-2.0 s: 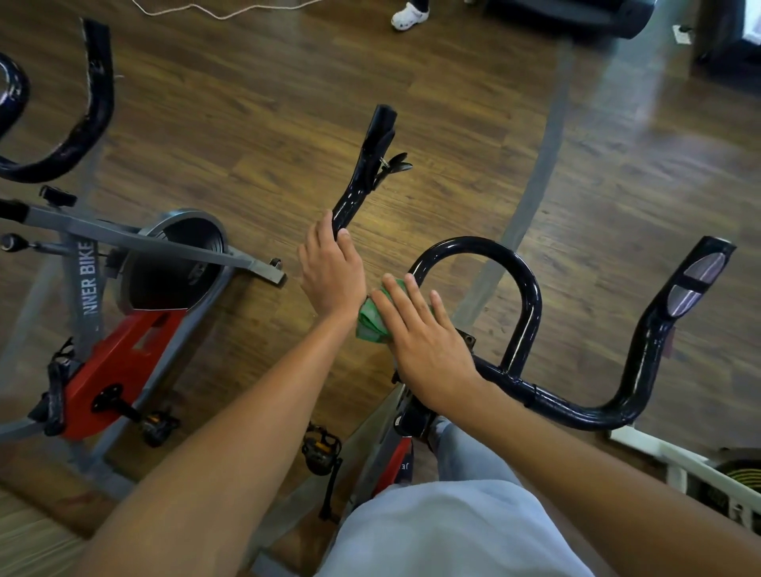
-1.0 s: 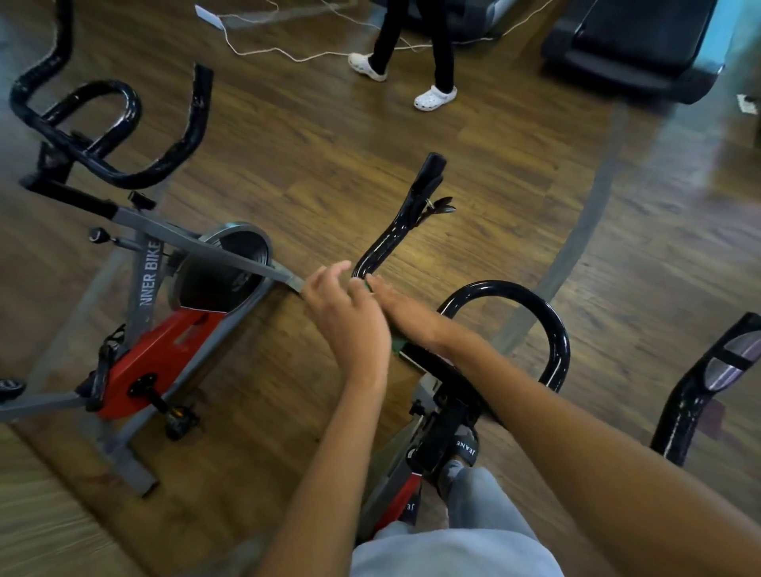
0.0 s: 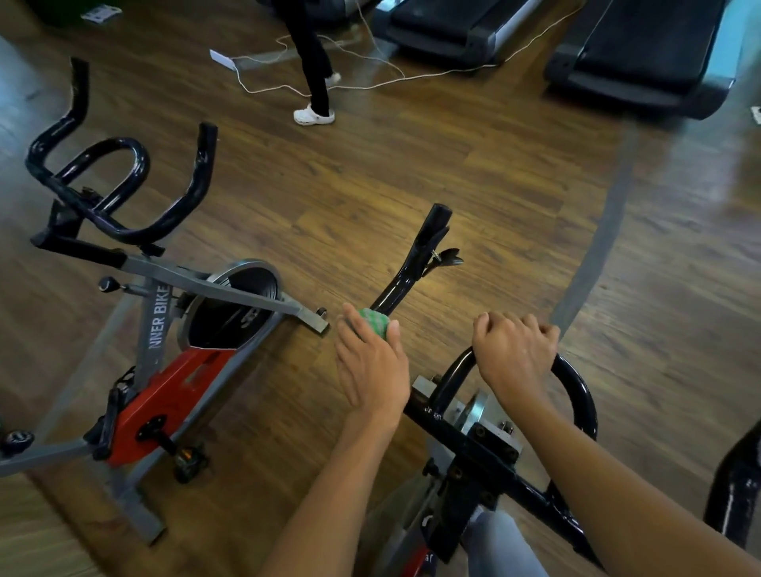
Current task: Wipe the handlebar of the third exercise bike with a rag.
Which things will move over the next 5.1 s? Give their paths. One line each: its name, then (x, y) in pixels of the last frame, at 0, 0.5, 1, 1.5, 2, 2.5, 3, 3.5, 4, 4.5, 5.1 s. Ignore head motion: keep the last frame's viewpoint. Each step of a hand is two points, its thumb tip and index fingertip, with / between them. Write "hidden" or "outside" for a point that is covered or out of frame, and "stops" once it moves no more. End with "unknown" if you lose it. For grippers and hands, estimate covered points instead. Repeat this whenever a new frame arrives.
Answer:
green rag: (375, 322) (413, 263) (429, 232) (418, 238) (442, 211) (422, 252) (414, 406) (391, 389) (427, 218) (434, 225) (368, 344)
left hand: (394, 322)/(342, 301) (428, 266)/(407, 240) (441, 234)/(423, 207) (429, 231)/(414, 198) (441, 158)/(452, 210) (423, 211)/(422, 255) (365, 367)/(381, 381) (345, 342)/(376, 358) (436, 169)/(454, 212) (454, 184)/(457, 231) (378, 307)/(394, 329)
right hand: (490, 315)/(486, 342) (492, 311)/(490, 334) (493, 310)/(492, 334) (491, 310)/(489, 334) (490, 311)/(489, 332) (493, 309)/(490, 331) (494, 310)/(491, 334) (494, 311)/(492, 335) (490, 310)/(489, 331) stops

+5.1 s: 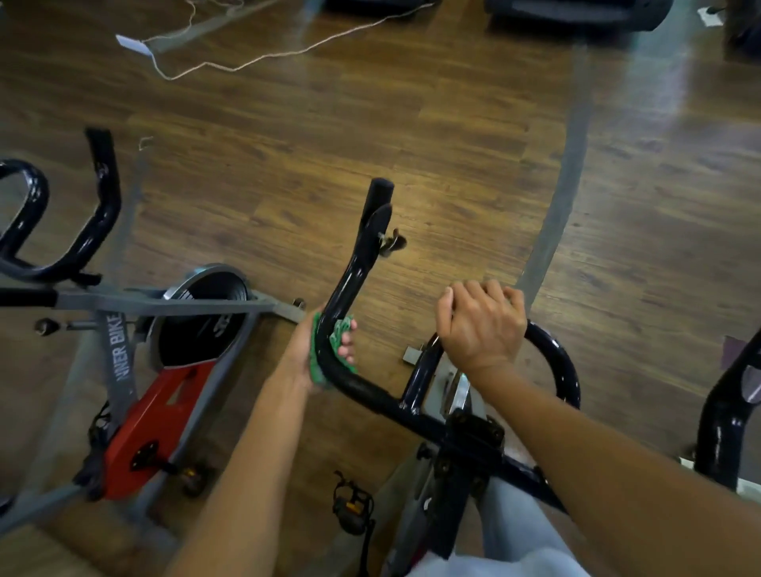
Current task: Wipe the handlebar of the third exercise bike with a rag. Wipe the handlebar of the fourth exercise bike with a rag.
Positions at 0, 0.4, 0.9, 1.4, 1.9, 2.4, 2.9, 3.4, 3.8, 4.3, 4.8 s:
green rag: (331, 350) (368, 397) (362, 401) (352, 424) (391, 407) (423, 372) (393, 387) (439, 314) (572, 379) (636, 366) outside
left hand: (335, 307)/(355, 329) (342, 367)/(369, 371) (304, 375)/(353, 370) (337, 388)/(355, 371) (371, 389)/(382, 367) (352, 352)/(345, 354) (337, 318)/(321, 314) (339, 316)/(328, 320) (337, 317)/(327, 321) (401, 300)/(390, 277) outside
right hand: (457, 286)/(459, 305) (458, 288)/(461, 312) (445, 293)/(454, 317) (353, 393)/(351, 367) (385, 387)/(376, 384) (425, 378)/(410, 349) (387, 407)/(381, 369) (440, 319)/(447, 300) (565, 390)/(585, 375) (626, 367)/(633, 342) outside

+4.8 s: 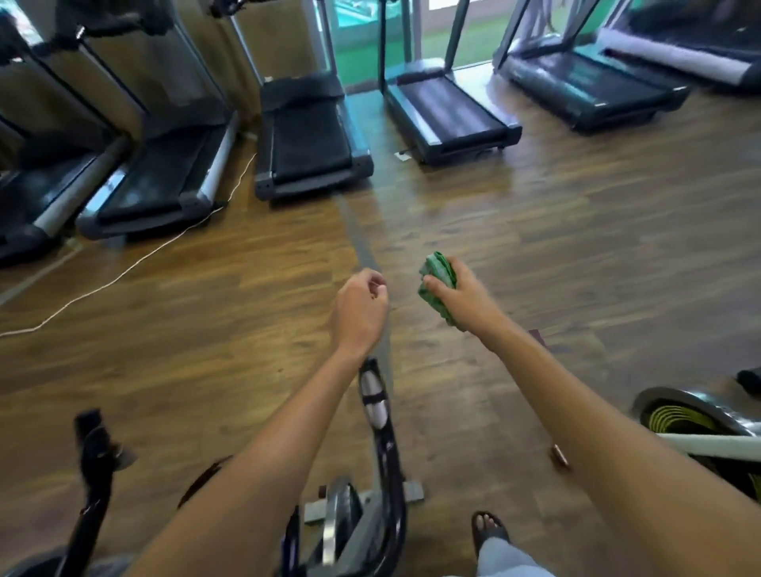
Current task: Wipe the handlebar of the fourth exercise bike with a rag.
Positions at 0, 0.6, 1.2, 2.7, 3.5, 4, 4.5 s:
green rag: (439, 283) (416, 202) (206, 201) (196, 408) (302, 358) (286, 403) (356, 422)
left hand: (380, 289)/(386, 288) (370, 205)/(376, 207) (160, 219)/(167, 217) (180, 437)/(195, 453) (324, 362)/(328, 360) (305, 384)/(301, 395) (364, 381)/(357, 397)
right hand: (425, 277)/(428, 265) (402, 189)/(404, 187) (179, 197)/(186, 198) (153, 411)/(202, 431) (295, 371)/(331, 363) (289, 408)/(319, 412) (365, 406)/(367, 429)

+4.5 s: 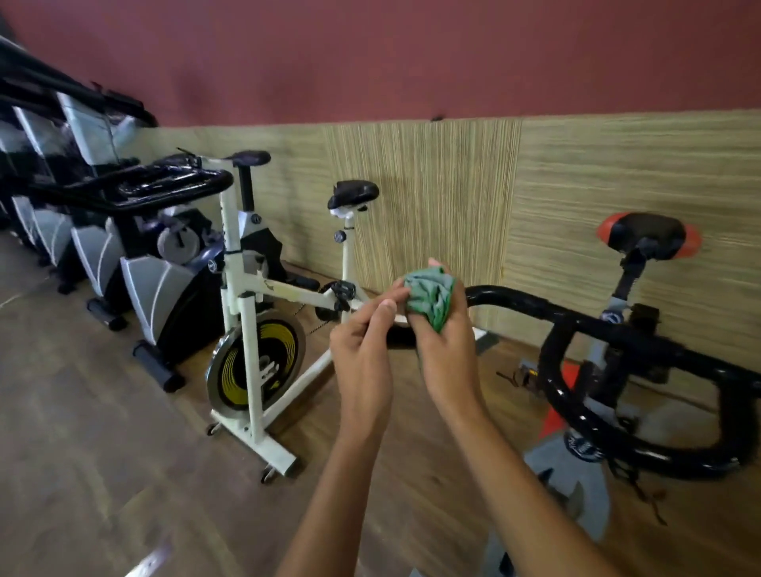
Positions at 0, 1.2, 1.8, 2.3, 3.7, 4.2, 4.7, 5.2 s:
green rag: (428, 296) (419, 348) (447, 297) (479, 288) (535, 351) (544, 344) (561, 387) (718, 459)
left hand: (388, 303)/(409, 286) (382, 309)/(406, 292) (383, 310)/(407, 303) (380, 307)/(405, 298) (534, 355)/(558, 334) (535, 337)/(563, 306) (547, 398)/(565, 367) (696, 472)/(692, 422)
right hand: (408, 306)/(425, 263) (414, 352)/(405, 317) (458, 307)/(443, 284) (475, 307)/(482, 275) (692, 398)/(640, 388) (685, 399)/(672, 435) (739, 414)/(675, 424) (731, 403)/(679, 414)

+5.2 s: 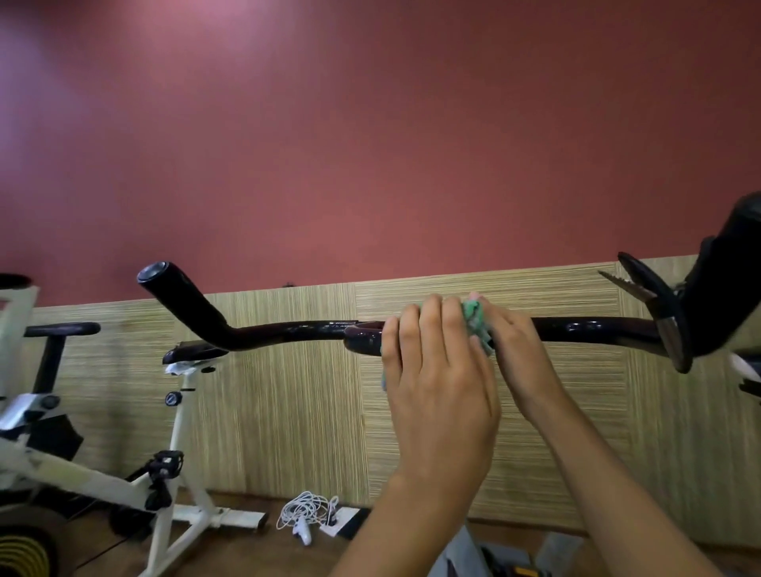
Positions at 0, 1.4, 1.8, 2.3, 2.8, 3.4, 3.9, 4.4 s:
green rag: (474, 324) (501, 342) (496, 348) (542, 355) (547, 329) (558, 321) (608, 324) (619, 329)
left hand: (466, 340)/(450, 306) (400, 283)/(384, 339) (393, 282)/(393, 342) (550, 399)/(559, 359) (561, 356)/(524, 312) (581, 334)/(567, 300) (597, 326)/(591, 287) (605, 321)/(617, 318)
right hand: (469, 292)/(455, 332) (497, 335)/(501, 293) (516, 321)/(483, 296) (516, 377)/(515, 354) (559, 354)/(545, 339) (760, 170)/(683, 222) (747, 166)/(640, 222) (692, 242)/(664, 271)

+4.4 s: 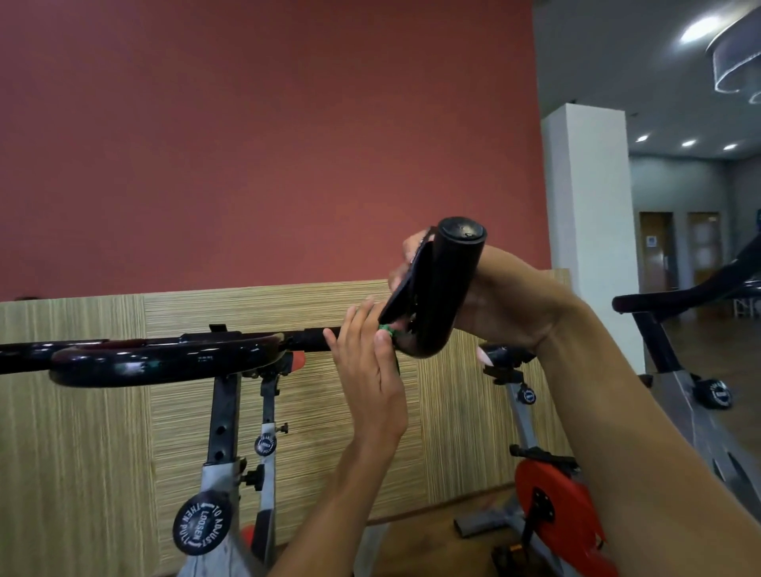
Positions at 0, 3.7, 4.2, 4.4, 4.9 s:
green rag: (388, 333) hidden hidden hidden (276, 359)

